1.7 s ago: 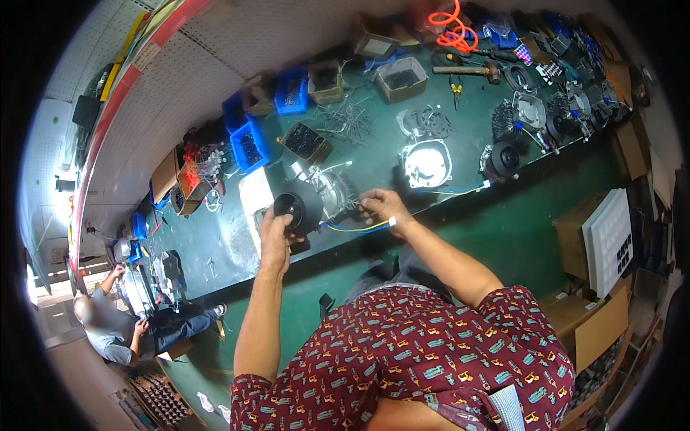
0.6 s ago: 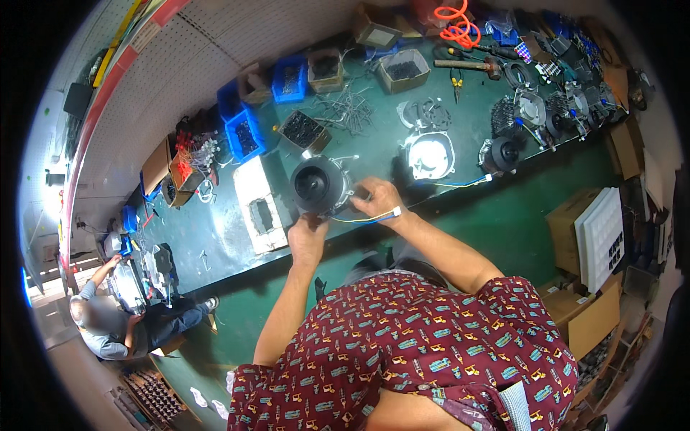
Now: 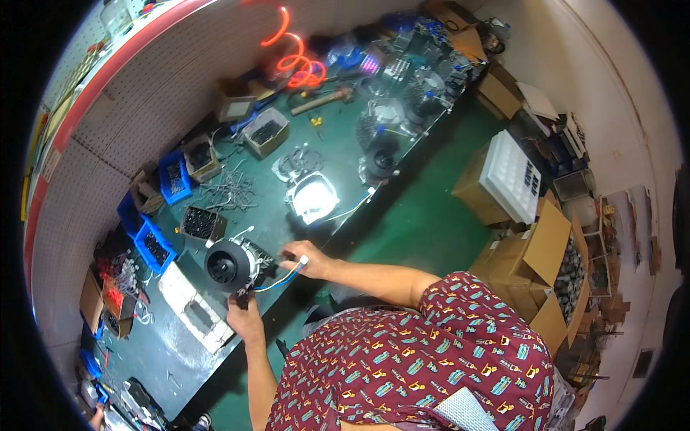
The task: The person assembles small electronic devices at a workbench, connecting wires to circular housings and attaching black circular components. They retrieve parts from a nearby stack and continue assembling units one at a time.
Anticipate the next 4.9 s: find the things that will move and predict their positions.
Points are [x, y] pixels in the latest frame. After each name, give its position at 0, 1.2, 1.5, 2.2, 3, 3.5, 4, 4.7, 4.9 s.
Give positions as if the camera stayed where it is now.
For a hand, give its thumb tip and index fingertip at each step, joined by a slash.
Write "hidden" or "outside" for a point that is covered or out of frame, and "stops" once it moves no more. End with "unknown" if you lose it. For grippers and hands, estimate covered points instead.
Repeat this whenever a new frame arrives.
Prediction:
finned aluminium housing: [260, 262] [265, 240] stops
black fan motor assembly: [379, 163] [403, 173] [363, 193] [303, 204] [299, 213] [302, 204] stops
finned aluminium housing: [313, 199] [313, 199] [313, 199] [313, 199] [317, 215] [322, 208] [319, 209] stops
left hand: [251, 293]/[242, 290] [387, 208]/[352, 188] [368, 208]/[338, 195] [290, 206]/[282, 203] [299, 246]/[289, 239] [304, 236]/[297, 227] [297, 239]/[292, 230] stops
right hand: [286, 263]/[287, 255] [408, 176]/[404, 169] [373, 201]/[361, 187] [345, 191]/[342, 193] [335, 219]/[336, 213] [333, 215]/[330, 202] [331, 215]/[326, 198] [331, 218]/[324, 201] [331, 217]/[327, 207]

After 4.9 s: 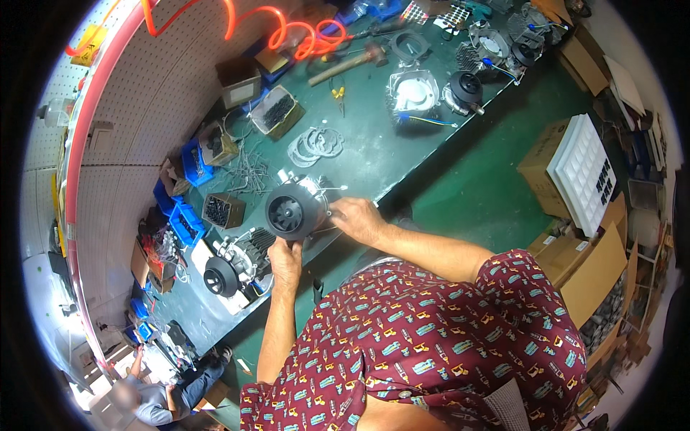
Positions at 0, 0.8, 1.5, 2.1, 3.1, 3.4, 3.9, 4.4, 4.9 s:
black-handled scissors: hidden hidden hidden hidden hidden hidden hidden [446, 44] outside
left hand: [299, 238]/[294, 229] [300, 236]/[295, 228] [295, 218]/[270, 196] [303, 238]/[286, 191] [397, 141]/[381, 122] [404, 141]/[396, 134] [392, 124]/[389, 124] [440, 135]/[437, 136] [441, 130]/[435, 130]
right hand: [333, 219]/[332, 206] [318, 219]/[314, 182] [307, 220]/[302, 190] [309, 221]/[299, 190] [469, 119]/[459, 120] [476, 108]/[466, 107] [476, 19]/[475, 18] [463, 37]/[457, 32] outside

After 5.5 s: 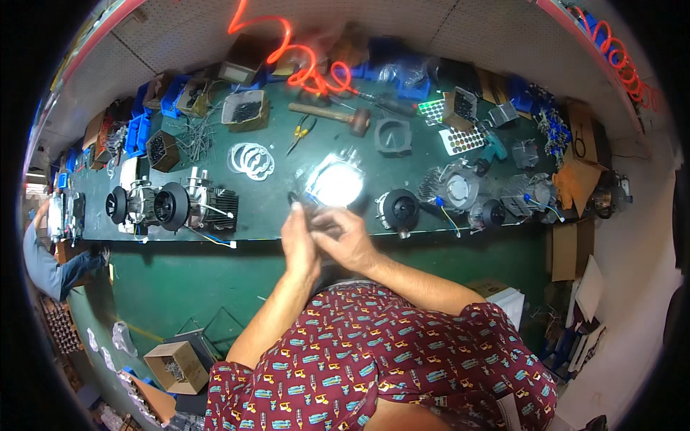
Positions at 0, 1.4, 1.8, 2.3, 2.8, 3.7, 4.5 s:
finned aluminium housing: [337, 184] [332, 190] [332, 190] [325, 195] [327, 188] [328, 193] [329, 183]
black-handled scissors: [303, 209] [327, 227] [330, 225] [322, 234] [322, 225] [330, 221] [290, 255]
left hand: [294, 204]/[313, 204] [353, 228]/[343, 221] [357, 220]/[347, 218] [346, 233]/[338, 229] [347, 224]/[339, 223] [355, 222]/[347, 220] [301, 242]/[294, 241]
right hand: [317, 234]/[320, 225] [342, 169]/[340, 164] [342, 172]/[341, 164] [338, 177]/[333, 161] [334, 173]/[327, 162] [338, 175]/[330, 163] [335, 171]/[323, 165]

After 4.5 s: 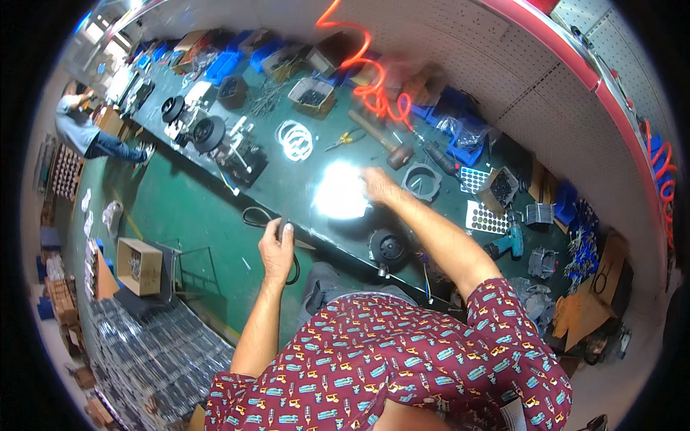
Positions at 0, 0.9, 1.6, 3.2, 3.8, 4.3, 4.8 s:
black-handled scissors: [276, 233] [289, 203] [283, 195] stops
thin grey gasket: hidden hidden hidden hidden hidden [297, 87] [290, 199]
left hand: [288, 226]/[285, 223] [316, 174]/[317, 176] [329, 200]/[325, 184] [135, 76]/[138, 75] [121, 129]/[124, 127] [154, 90]/[157, 87] [277, 196]/[272, 209]
right hand: [353, 187]/[347, 177] [360, 199]/[378, 182] [366, 192]/[379, 181] [301, 130]/[307, 118] [314, 103]/[319, 92] [295, 106]/[302, 103] [301, 233]/[297, 223]

